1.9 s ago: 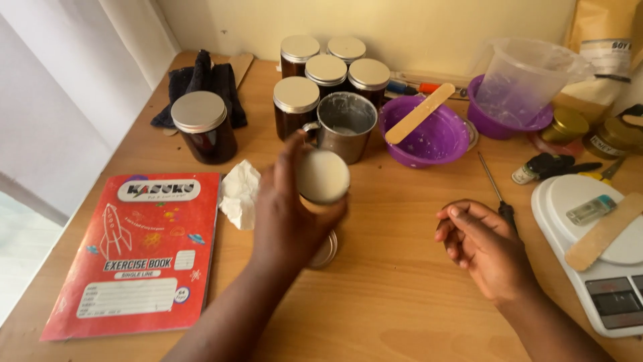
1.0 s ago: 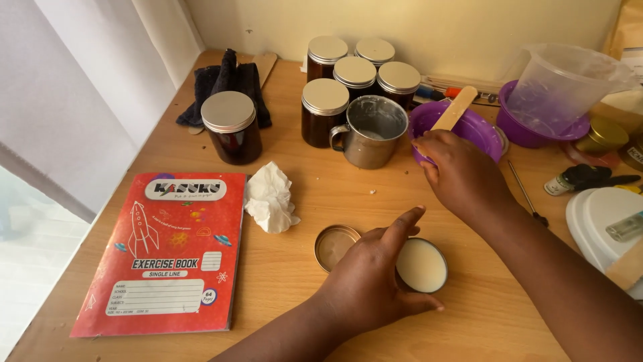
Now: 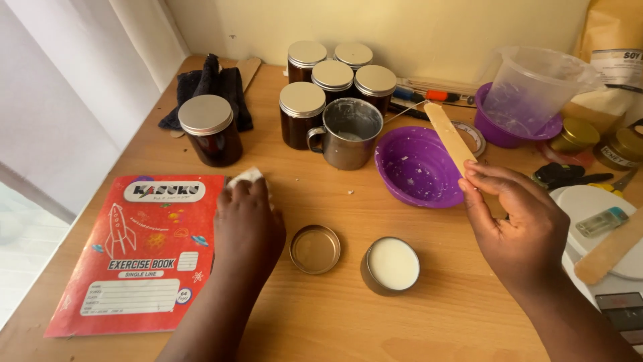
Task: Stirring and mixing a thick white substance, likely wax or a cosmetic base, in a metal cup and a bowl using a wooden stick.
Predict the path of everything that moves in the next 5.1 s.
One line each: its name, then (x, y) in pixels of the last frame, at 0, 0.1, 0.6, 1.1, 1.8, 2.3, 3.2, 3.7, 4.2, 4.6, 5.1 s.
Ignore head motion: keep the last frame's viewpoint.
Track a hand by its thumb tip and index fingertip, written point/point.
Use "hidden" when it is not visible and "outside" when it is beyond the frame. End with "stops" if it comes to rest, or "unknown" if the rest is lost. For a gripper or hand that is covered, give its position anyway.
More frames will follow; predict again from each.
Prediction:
small tin of white wax: (391, 266) (391, 266) (391, 266) (393, 265) (394, 270) (394, 270) (394, 270) (375, 279) (380, 251) (331, 190) (320, 162)
round gold tin lid: (315, 249) (315, 249) (315, 249) (315, 249) (315, 249) (315, 249) (315, 249) (315, 249) (315, 249) (315, 249) (289, 213)
flat wooden stirring stick: (455, 145) (452, 146) (463, 154) (516, 176) (501, 218) (535, 214) (534, 203) (402, 232) (431, 182) (385, 139) (336, 153)
crumpled white tissue: (244, 178) (246, 183) (262, 162) stops
metal cup with handle: (351, 133) (351, 133) (351, 133) (351, 133) (351, 133) (354, 131) (352, 142) (297, 146) (272, 138) (266, 136) (189, 105)
left hand: (274, 208)/(259, 185) (264, 221)/(268, 190) (314, 183)/(315, 154) (398, 302)/(392, 225) (402, 335)/(388, 218) (339, 122)/(318, 133) (330, 154)/(323, 156) (263, 143)/(247, 171) (229, 132)/(219, 163) (222, 133)/(218, 160) (136, 119)/(140, 143)
right hand: (465, 180)/(468, 176) (465, 180)/(469, 179) (497, 175)/(498, 173) (628, 139)/(623, 147) (575, 170)/(570, 162) (612, 180)/(539, 195) (602, 175)/(539, 187) (376, 329)/(362, 262) (396, 280)/(386, 211) (329, 215)/(333, 163) (296, 242)/(287, 193)

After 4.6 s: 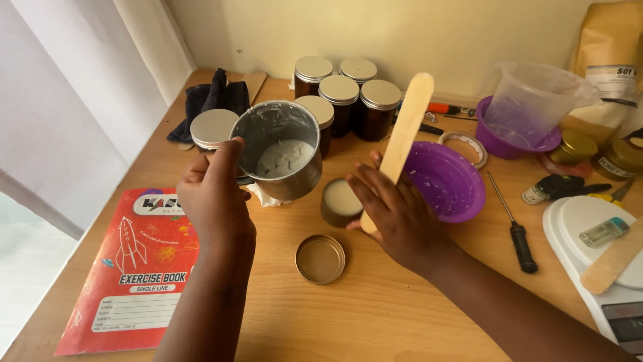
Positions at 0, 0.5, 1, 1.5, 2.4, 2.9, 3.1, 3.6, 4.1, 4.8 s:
small tin of white wax: (343, 202) (332, 176) stops
round gold tin lid: (320, 258) (301, 225) (300, 217) (299, 209) stops
flat wooden stirring stick: (397, 153) (349, 167) (611, 152) (540, 272) (497, 278) (472, 284) (464, 294) (455, 299) (462, 294) (450, 282)
metal cup with handle: (279, 150) (207, 121) (380, 231) (415, 267) (428, 287) (422, 281) (420, 279) (421, 278) (420, 276) (415, 268)
left hand: (239, 148)/(235, 175) (159, 135)/(161, 159) (353, 171)/(311, 214) (379, 215)/(346, 235) (397, 226)/(365, 253) (410, 244)/(380, 257) (408, 242)/(378, 256) (407, 233)/(367, 255) (405, 232)/(365, 252) (397, 223)/(359, 247)
right hand: (341, 228)/(346, 176) (308, 254)/(303, 207) outside/(615, 189) (628, 279)/(533, 240) (634, 284)/(537, 295) (551, 256)/(508, 299) (553, 270)/(514, 305) (544, 290)/(546, 337) (576, 309)/(565, 341) (561, 274)/(546, 307)

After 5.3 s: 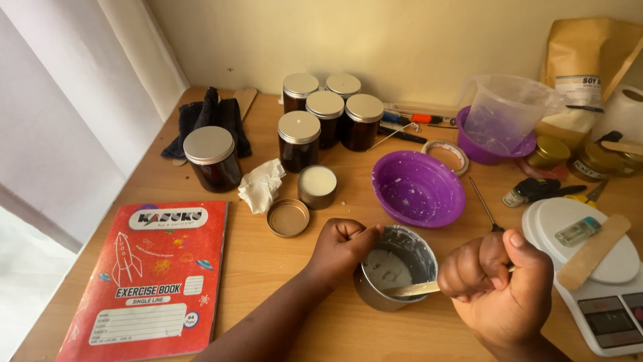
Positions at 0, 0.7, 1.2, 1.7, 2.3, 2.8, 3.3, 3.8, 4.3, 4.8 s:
flat wooden stirring stick: (421, 289) (410, 291) (395, 287) (387, 278) (408, 285) (399, 277) (408, 268) (407, 268) (403, 253) (397, 266)
metal cup with handle: (395, 268) (393, 266) (392, 266) (391, 264) (392, 263) (392, 262) (390, 257) stops
right hand: (513, 238)/(501, 285) (509, 272)/(490, 310) (484, 308)/(462, 330) (452, 295)/(441, 324) (496, 275)/(479, 315) (469, 282)/(457, 318) (477, 239)/(470, 287) (481, 281)/(471, 309) (470, 248)/(460, 284) (463, 270)/(448, 303)

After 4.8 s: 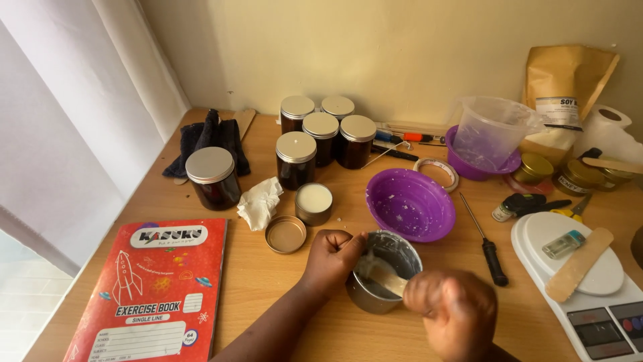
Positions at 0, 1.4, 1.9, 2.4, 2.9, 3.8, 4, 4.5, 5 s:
flat wooden stirring stick: (390, 281) (379, 281) (377, 275) (417, 293) (391, 300) (421, 301) (419, 303) (400, 311) (401, 294)
metal cup with handle: (385, 271) (381, 263) (378, 267) (396, 277) (387, 265) (389, 283) (389, 284) (379, 285) (390, 269)
left hand: (367, 234)/(335, 259) (361, 228)/(333, 254) (363, 229)/(331, 251) (379, 246)/(340, 272) (365, 235)/(331, 260) (376, 240)/(342, 263) (375, 241)/(343, 264) (369, 234)/(338, 256) (400, 343)/(395, 226)
right hand: (451, 283)/(439, 316) (452, 282)/(440, 314) (444, 267)/(424, 304) (540, 246)/(490, 285) (471, 279)/(449, 320) (489, 255)/(491, 288) (494, 268)/(491, 297) (474, 285)/(469, 319) (485, 264)/(469, 306)

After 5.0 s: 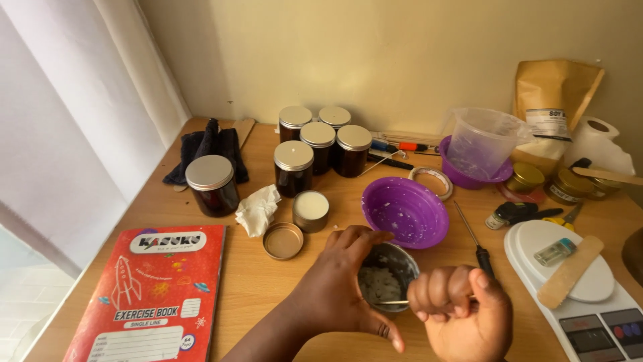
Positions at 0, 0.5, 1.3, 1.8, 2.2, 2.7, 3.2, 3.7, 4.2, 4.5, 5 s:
flat wooden stirring stick: (397, 303) (402, 304) (385, 303) (381, 287) (393, 303) (391, 298) (381, 280) (391, 294) (383, 279) (383, 289) (387, 295)
left hand: (396, 351)/(391, 235) (369, 328)/(368, 240) (375, 328)/(383, 261) (376, 318)/(383, 273) (376, 325)/(381, 256) (379, 324)/(381, 252) (378, 324)/(381, 256) (378, 325)/(380, 254) (374, 321)/(377, 250) stops
right hand: (478, 274)/(463, 314) (485, 282)/(474, 319) (443, 298)/(445, 330) (398, 320)/(407, 341) (455, 287)/(455, 325) (452, 305)/(450, 334) (429, 302)/(404, 309) (446, 298)/(450, 330) (444, 296)/(442, 327) (436, 294)/(440, 328) (444, 278)/(447, 320)

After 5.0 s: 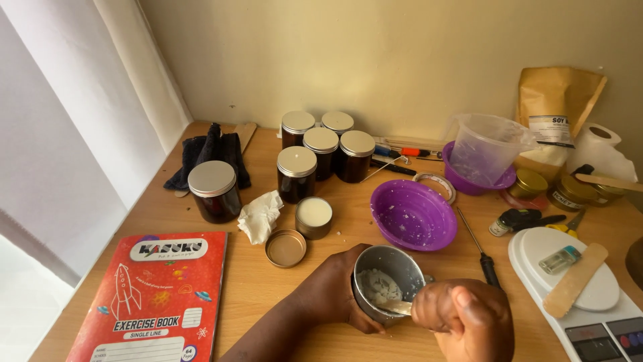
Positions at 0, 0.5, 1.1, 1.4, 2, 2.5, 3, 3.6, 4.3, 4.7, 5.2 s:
flat wooden stirring stick: (399, 307) (396, 302) (395, 293) (399, 300) (400, 301) (401, 301) (396, 297) (423, 289) (427, 290) (421, 299) (397, 301)
left hand: (382, 332)/(384, 261) (386, 334)/(384, 261) (390, 324)/(388, 273) (384, 332)/(381, 255) (387, 334)/(383, 255) (387, 336)/(385, 260) (386, 334)/(382, 259) (375, 338)/(375, 252) (377, 343)/(374, 243) (375, 335)/(361, 263) (369, 256)/(343, 287)
right hand: (458, 291)/(461, 333) (448, 295)/(450, 331) (406, 325)/(417, 350) (460, 294)/(461, 333) (465, 295)/(463, 331) (472, 292)/(468, 327) (459, 306)/(456, 338) (537, 305)/(509, 335) (553, 306)/(517, 337) (533, 306)/(505, 341) (464, 312)/(458, 342)

